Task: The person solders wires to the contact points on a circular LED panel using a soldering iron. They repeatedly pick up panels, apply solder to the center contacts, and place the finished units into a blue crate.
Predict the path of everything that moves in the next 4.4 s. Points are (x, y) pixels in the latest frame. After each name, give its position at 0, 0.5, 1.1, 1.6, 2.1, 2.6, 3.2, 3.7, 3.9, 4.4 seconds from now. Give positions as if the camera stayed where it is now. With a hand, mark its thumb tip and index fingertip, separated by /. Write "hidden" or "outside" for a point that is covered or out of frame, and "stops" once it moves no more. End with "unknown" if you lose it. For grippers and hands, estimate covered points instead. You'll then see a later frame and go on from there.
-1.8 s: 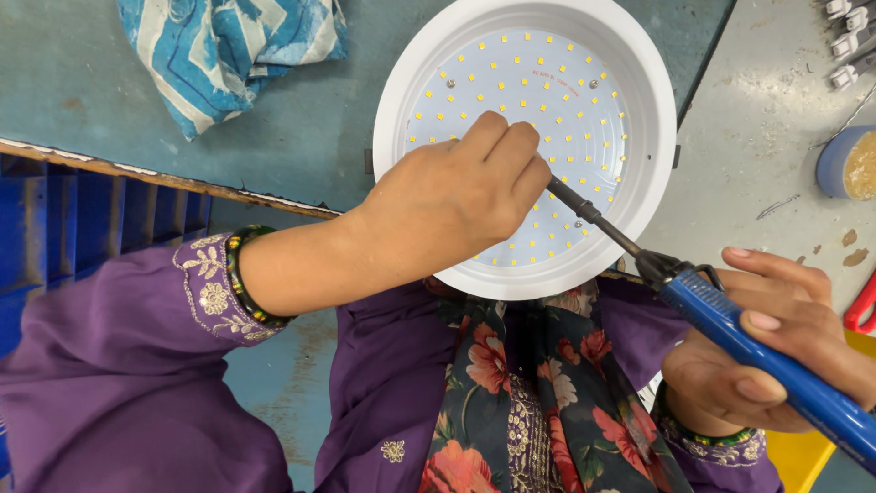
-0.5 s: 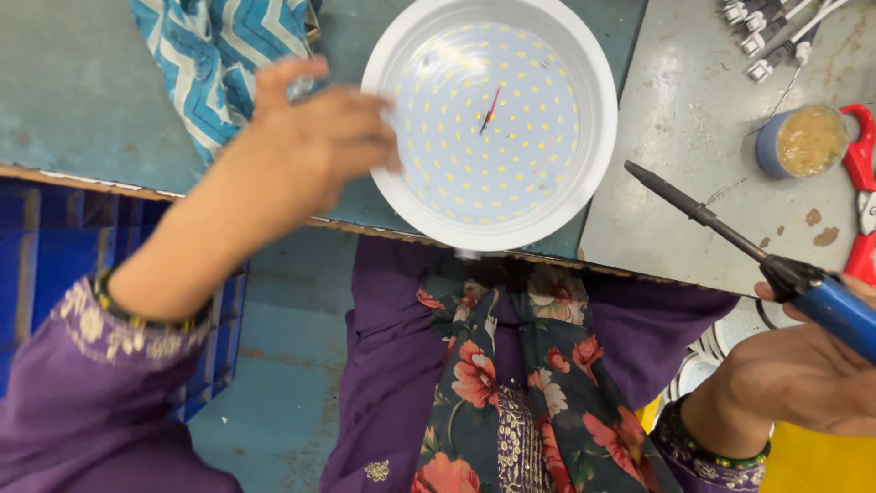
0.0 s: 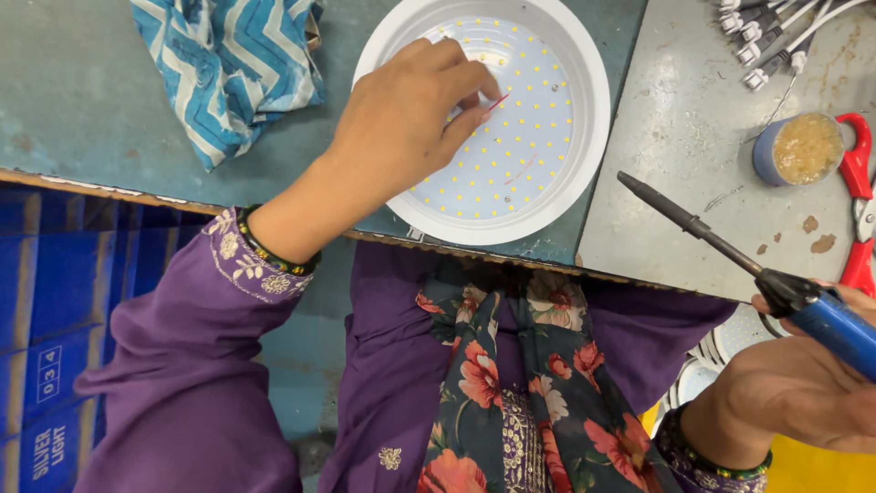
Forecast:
blue soldering iron: (801, 301) (804, 294) (809, 298) (790, 286) (743, 274) (663, 249) (643, 241) (637, 239) (639, 239) (713, 239)
round white LED panel: (482, 116) (477, 122) (473, 121) (479, 147) (480, 167) (480, 172) (477, 171) (477, 172) (477, 173) (474, 163)
left hand: (484, 117)/(479, 104) (453, 160)/(453, 140) (473, 127)/(471, 112) (461, 153)/(466, 143) (455, 187)/(454, 175) (456, 188)/(453, 177) (453, 189)/(448, 179) (451, 191)/(447, 184) (451, 191)/(447, 184) (458, 175)/(450, 162)
right hand: outside/(804, 321) outside/(802, 315) outside/(810, 317) (869, 380)/(803, 309) (843, 371)/(786, 294) (771, 321)/(763, 261) (744, 299)/(729, 245) (742, 304)/(730, 243) (744, 313)/(735, 250) (811, 343)/(782, 263)

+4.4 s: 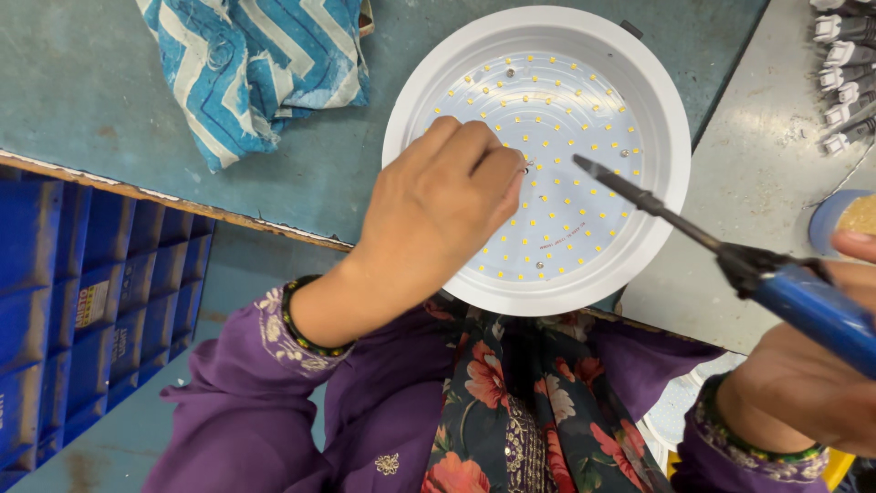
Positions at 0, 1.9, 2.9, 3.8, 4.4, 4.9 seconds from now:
blue soldering iron: (773, 281) outside outside outside outside outside
round white LED panel: hidden hidden hidden outside (634, 232) (566, 161)
right hand: (867, 406)/(841, 317) outside outside outside/(870, 431) outside outside

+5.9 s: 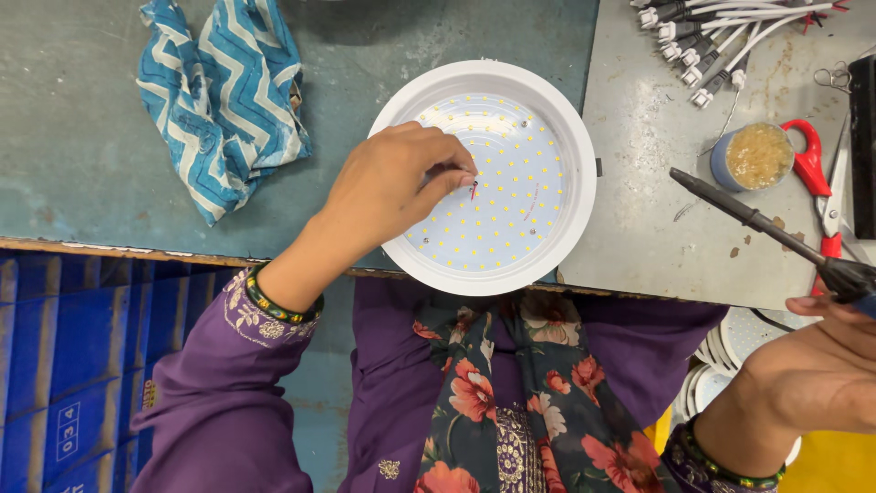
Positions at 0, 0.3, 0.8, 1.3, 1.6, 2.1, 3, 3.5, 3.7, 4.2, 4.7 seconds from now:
blue soldering iron: (838, 274) (846, 284) (844, 272) (829, 261) (817, 249) (801, 255) (757, 282) (700, 286) (678, 282) (649, 276) (640, 274)
round white LED panel: (482, 178) (478, 179) (500, 178) (501, 202) (499, 205) (496, 208) (488, 205) (486, 212) stops
left hand: (466, 180)/(463, 170) (465, 173)/(472, 157) (499, 193)/(494, 184) (493, 215)/(488, 200) (500, 227)/(490, 218) (496, 227)/(492, 218) (489, 227)/(482, 219) (477, 233)/(472, 231) (478, 237)/(470, 236) stops
right hand: outside/(829, 320) outside/(829, 323) outside/(819, 295) outside/(808, 282) outside/(798, 271) outside/(773, 285) (853, 376)/(775, 304) (817, 363)/(778, 294) (784, 356)/(759, 290) (747, 337)/(733, 280) (733, 319)/(716, 274)

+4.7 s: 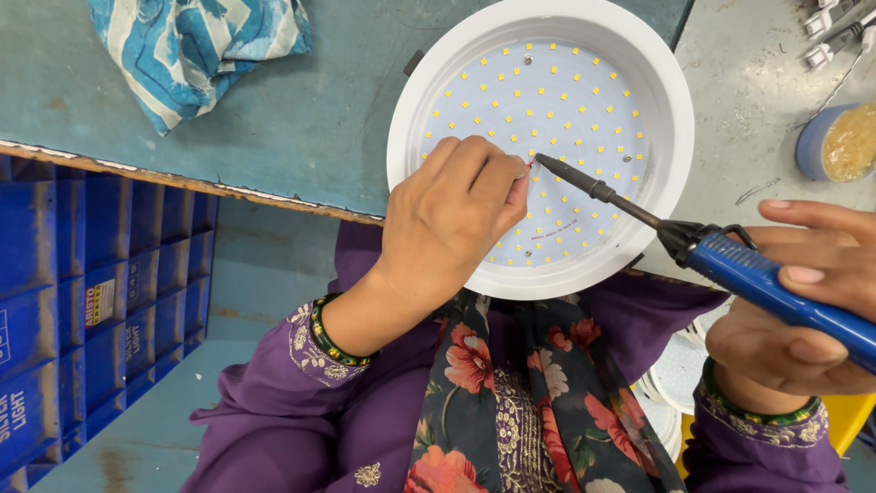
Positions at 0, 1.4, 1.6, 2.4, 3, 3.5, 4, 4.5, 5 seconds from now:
blue soldering iron: (709, 255) (702, 258) (701, 257) outside outside outside (863, 282) (850, 269) (764, 274)
round white LED panel: (541, 148) (539, 151) (537, 152) (544, 122) (552, 86) (531, 85) (520, 106) (518, 109) (509, 118)
right hand: (832, 340)/(803, 270) (805, 340)/(789, 269) (805, 330)/(783, 265) outside outside outside outside outside outside/(830, 297)

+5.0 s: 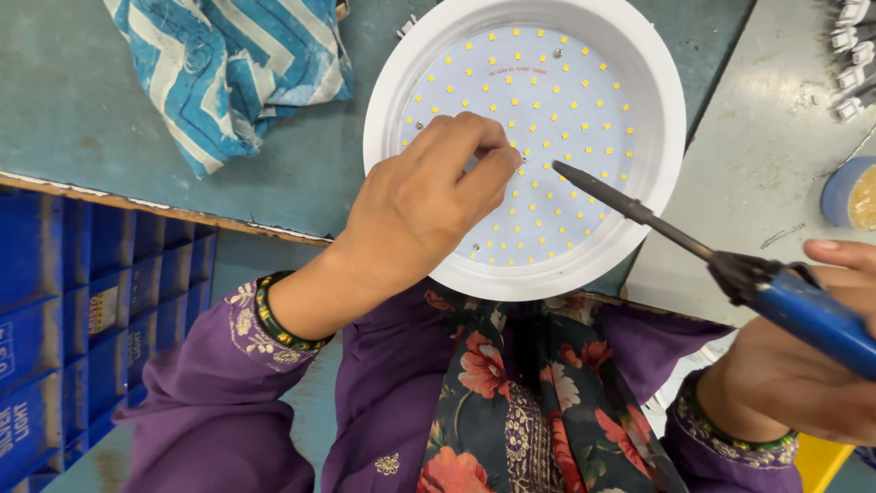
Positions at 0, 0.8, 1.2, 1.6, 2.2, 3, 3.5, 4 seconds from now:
blue soldering iron: (769, 290) (711, 269) (692, 278) (713, 294) (867, 271) (847, 277) (873, 344) (851, 331)
round white LED panel: (524, 142) (512, 144) (508, 145) (507, 146) (369, 202) outside hidden hidden
left hand: (492, 177)/(506, 158) (485, 178)/(500, 160) (483, 182)/(498, 163) (484, 181)/(491, 165) (405, 66)/outside outside outside outside
right hand: outside/(834, 315) (832, 379)/(838, 307) (799, 376)/(787, 298) (818, 400)/(803, 312) outside outside outside outside

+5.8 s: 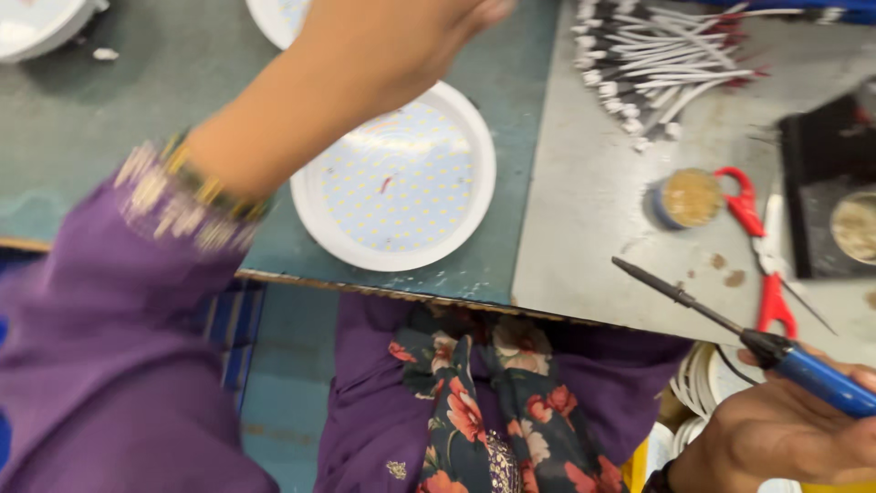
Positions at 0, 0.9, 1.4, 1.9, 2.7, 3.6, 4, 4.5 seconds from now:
blue soldering iron: (780, 356) (673, 244) (582, 197) (571, 200) (541, 219) (544, 222) (553, 222) (649, 247)
round white LED panel: (393, 175) (430, 243) (424, 248) (431, 255) (430, 259) (428, 263) (429, 256) (433, 256)
right hand: (867, 427)/(809, 367) (735, 326)/(720, 267) (635, 246)/(620, 209) (618, 252)/(595, 210) (590, 259)/(569, 226) (598, 254)/(574, 222) (607, 260)/(583, 226) (696, 302)/(662, 261)

